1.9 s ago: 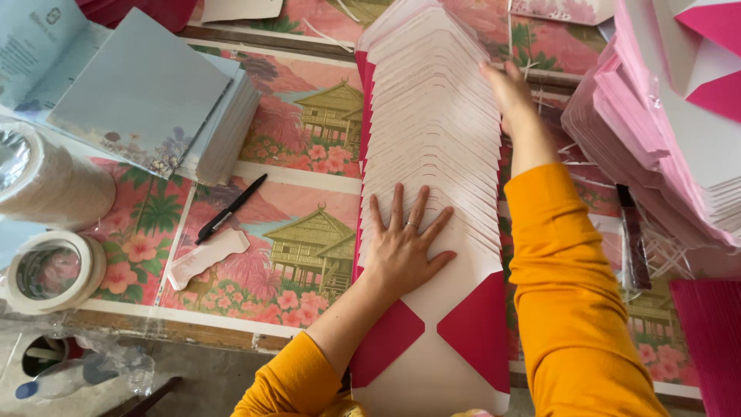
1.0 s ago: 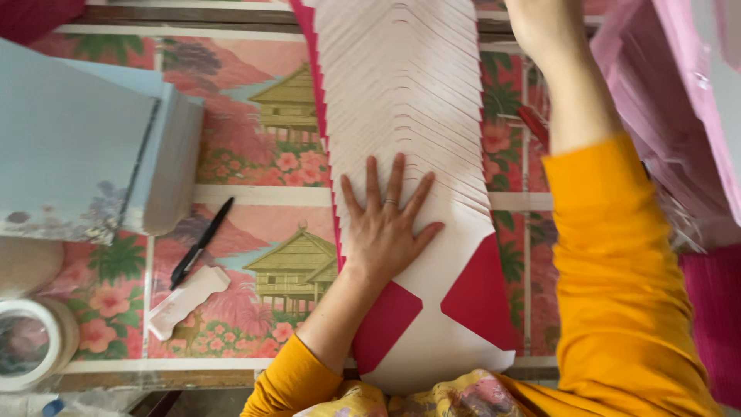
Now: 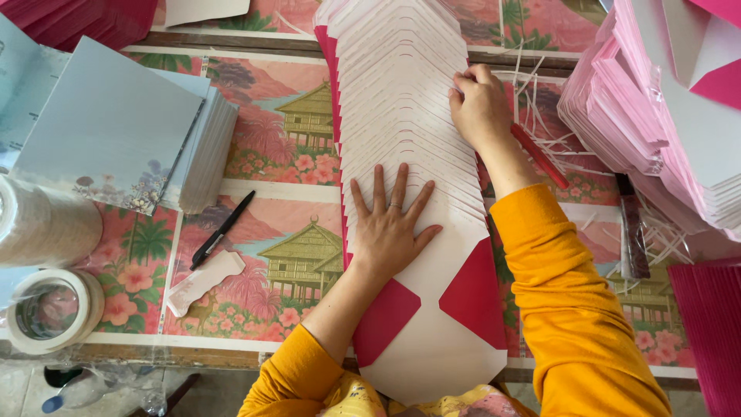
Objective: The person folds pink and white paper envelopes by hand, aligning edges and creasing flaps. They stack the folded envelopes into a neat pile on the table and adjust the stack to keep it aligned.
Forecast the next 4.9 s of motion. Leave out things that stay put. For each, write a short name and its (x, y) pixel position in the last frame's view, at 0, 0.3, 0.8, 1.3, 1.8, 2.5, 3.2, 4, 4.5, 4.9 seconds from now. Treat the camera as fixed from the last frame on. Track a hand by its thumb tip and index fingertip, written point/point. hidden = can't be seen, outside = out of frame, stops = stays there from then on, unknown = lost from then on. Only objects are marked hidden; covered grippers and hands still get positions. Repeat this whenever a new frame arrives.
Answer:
dark flat scraper tool: (632, 226) (632, 226) (632, 226) (632, 226) (632, 226) (586, 232) (386, 230) (392, 193) hidden hidden
bunch of white tape backing strips: hidden hidden hidden hidden hidden hidden hidden (399, 210) (428, 89) (397, 106)
left hand: (442, 227)/(433, 180) (441, 231)/(433, 185) (442, 232)/(433, 186) (441, 234)/(433, 187) (438, 226)/(428, 188) (465, 306)/(444, 250) (457, 298)/(449, 293) (456, 303)/(454, 258) (460, 262)/(435, 229) (436, 231)/(427, 192)
right hand: (452, 90)/(454, 77) (452, 92)/(452, 81) (455, 79)/(460, 70) (447, 84)/(452, 82) (560, 182)/(565, 177) (576, 236)/(589, 216) (396, 240)/(380, 213) (418, 210)/(390, 176) (454, 87)/(443, 64) (389, 127)/(371, 102)

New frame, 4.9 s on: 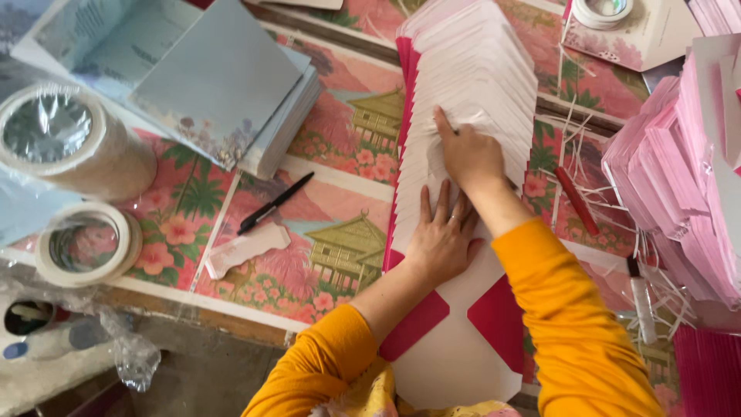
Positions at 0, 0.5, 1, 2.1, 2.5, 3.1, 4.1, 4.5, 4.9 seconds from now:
dark flat scraper tool: hidden hidden hidden hidden hidden hidden hidden (509, 43) (563, 26)
bunch of white tape backing strips: (463, 120) (476, 65) (464, 23) (549, 130) (575, 44) (636, 75) (672, 16) stops
left hand: (481, 243)/(479, 204) (486, 238)/(488, 199) (484, 236)/(486, 199) (470, 226)/(469, 188) (472, 223)/(472, 186) (472, 224)/(473, 186) (471, 229)/(470, 189) (474, 223)/(471, 185) (473, 222)/(470, 184)
right hand: (451, 137)/(439, 111) (494, 102)/(472, 70) (474, 57)/(464, 30) (509, 172)/(514, 141) (513, 95)/(518, 70) (568, 153)/(602, 133) (507, 64)/(502, 49) (498, 54)/(515, 40) (550, 36)/(567, 12)

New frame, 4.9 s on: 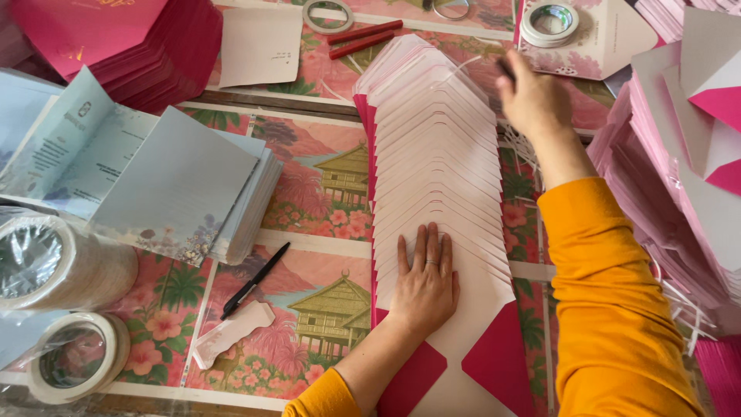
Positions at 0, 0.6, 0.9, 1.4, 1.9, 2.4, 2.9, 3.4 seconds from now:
fanned stack of pink and white envelopes: (440, 214) (440, 214) (440, 214) (444, 227) (475, 331) (461, 340) (462, 332) (462, 332)
pink and white envelope: (454, 361) (454, 361) (454, 361) (454, 361) (335, 375) (337, 380) (336, 382) (326, 375)
dark flat scraper tool: (506, 70) (537, 150) (542, 148) hidden hidden hidden hidden hidden
left hand: (456, 272)/(446, 234) (456, 278)/(447, 237) (455, 277)/(448, 237) (458, 281)/(449, 241) (417, 354)/(456, 340) (439, 275)/(448, 255) outside/(358, 351) (326, 362)/(334, 322)
right hand: (496, 79)/(507, 55) (531, 122)/(533, 113) (501, 133)/(496, 116) (493, 155)/(501, 139) (554, 384)/(566, 377) outside/(404, 411) (444, 357)/(443, 332) (382, 370)/(365, 337)

